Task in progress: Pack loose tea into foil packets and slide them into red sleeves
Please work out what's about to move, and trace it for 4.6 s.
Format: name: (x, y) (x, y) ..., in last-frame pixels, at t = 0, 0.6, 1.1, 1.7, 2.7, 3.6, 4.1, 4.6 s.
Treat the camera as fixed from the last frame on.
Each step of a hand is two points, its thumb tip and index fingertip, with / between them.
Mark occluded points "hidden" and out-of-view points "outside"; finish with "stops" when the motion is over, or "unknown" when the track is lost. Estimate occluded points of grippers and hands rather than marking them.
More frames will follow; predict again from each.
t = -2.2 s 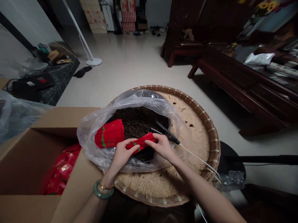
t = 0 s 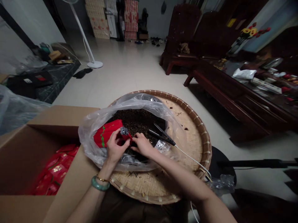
red foil tea packet with green stripe: (124, 137) (130, 142) (132, 142) (136, 143) (139, 141) (137, 142) stops
left hand: (128, 138)/(121, 129) (133, 143)/(132, 136) (132, 138)/(133, 137) (137, 141)/(138, 136) (137, 141)/(135, 135) (135, 139)/(132, 134) (134, 140)/(132, 134) (134, 142)/(132, 135)
right hand: (132, 149)/(130, 142) (146, 134)/(144, 135) (149, 133)/(147, 134) (144, 128)/(141, 133) (143, 153)/(144, 147) (143, 137)/(139, 131) (142, 134)/(140, 133) (137, 133)/(137, 134)

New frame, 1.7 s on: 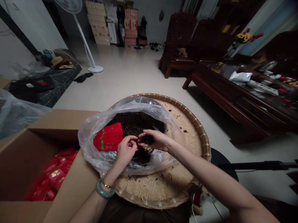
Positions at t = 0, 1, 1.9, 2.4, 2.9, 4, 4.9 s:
left hand: (136, 143)/(137, 139) (136, 143)/(134, 137) (134, 142)/(131, 136) (133, 143)/(131, 137) (133, 144)/(131, 138) (141, 151)/(142, 146) (140, 152)/(143, 153)
right hand: (143, 131)/(140, 136) (143, 156)/(143, 150) (142, 140)/(138, 134) (141, 137)/(139, 136) (136, 136)/(136, 137) (143, 144)/(141, 141) (143, 155)/(140, 153)

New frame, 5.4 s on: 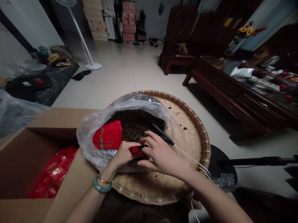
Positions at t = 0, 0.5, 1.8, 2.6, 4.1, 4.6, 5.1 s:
black handheld heat sealer: (162, 134) (162, 134) (162, 134) (162, 134) (162, 134) (161, 133) (151, 138)
left hand: (143, 154)/(142, 153) (145, 156)/(139, 153) (147, 150)/(142, 149) (139, 137)/(139, 137) (146, 147)/(145, 143) stops
right hand: (139, 165)/(143, 155) (142, 152)/(145, 151) (134, 133)/(142, 138) (140, 139)/(143, 135) (144, 136)/(145, 138) (156, 136)/(157, 127) (152, 145)/(147, 135)

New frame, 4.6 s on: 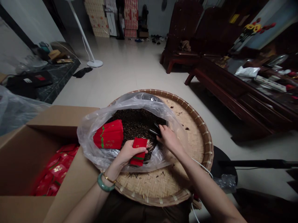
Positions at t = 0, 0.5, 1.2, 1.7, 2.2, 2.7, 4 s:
black handheld heat sealer: (162, 133) (153, 140) (151, 138) (150, 140) (150, 140) (152, 138) (153, 136)
red foil tea packet with green stripe: (139, 152) (138, 151) (139, 152) (139, 152) (139, 151) (140, 151) (143, 148)
left hand: (148, 148)/(146, 144) (147, 149)/(147, 145) (148, 152)/(147, 148) (148, 151)/(146, 148) (148, 150)/(146, 147) (148, 150)/(147, 147) (146, 153)/(146, 151)
right hand: (158, 136)/(158, 126) (153, 146)/(148, 136) (149, 143)/(146, 135) (148, 143)/(145, 138) (148, 143)/(145, 139) (151, 143)/(148, 136) (151, 128)/(148, 135)

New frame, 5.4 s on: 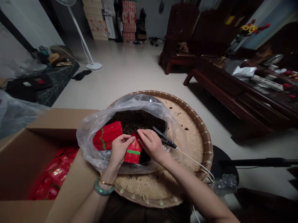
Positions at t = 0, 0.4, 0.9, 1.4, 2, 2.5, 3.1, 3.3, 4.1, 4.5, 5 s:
red foil tea packet with green stripe: (134, 149) (135, 149) (136, 141) (139, 141) (140, 148) (134, 143) (134, 142) (134, 142) (135, 143) stops
left hand: (136, 138)/(132, 138) (137, 139)/(134, 140) (138, 144)/(138, 139) (132, 138)/(135, 135) (139, 152)/(143, 140) (133, 146)/(133, 137) (133, 145)/(133, 137) (133, 145)/(133, 137) (135, 146)/(134, 137) stops
right hand: (139, 140)/(136, 131) (140, 139)/(138, 135) (144, 137)/(141, 137) (142, 145)/(139, 141) (140, 144)/(136, 153) (144, 134)/(140, 125) (136, 133)/(133, 122) (137, 131)/(131, 126) (145, 137)/(144, 128) (146, 146)/(140, 136) (144, 147)/(138, 141)

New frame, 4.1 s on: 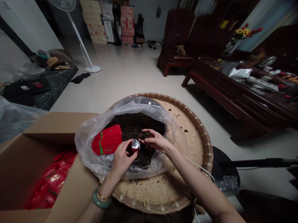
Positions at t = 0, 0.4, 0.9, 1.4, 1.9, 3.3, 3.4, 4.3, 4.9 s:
red foil tea packet with green stripe: (135, 147) (135, 148) (134, 148) (134, 149) (134, 149) (133, 150) (134, 149) (139, 153) (138, 158)
left hand: (134, 150)/(134, 140) (135, 151)/(135, 141) (134, 151)/(135, 140) (135, 151)/(136, 141) (135, 152)/(135, 142) (136, 151)/(130, 136) (136, 151)/(130, 136) (143, 158)/(143, 153) (141, 150)/(140, 153)
right hand: (144, 141)/(143, 131) (146, 150)/(139, 139) (144, 150)/(137, 145) (141, 146)/(136, 142) (139, 150)/(132, 143) (137, 147)/(138, 145) (136, 151)/(137, 148) (144, 151)/(144, 152) (143, 156)/(145, 157)

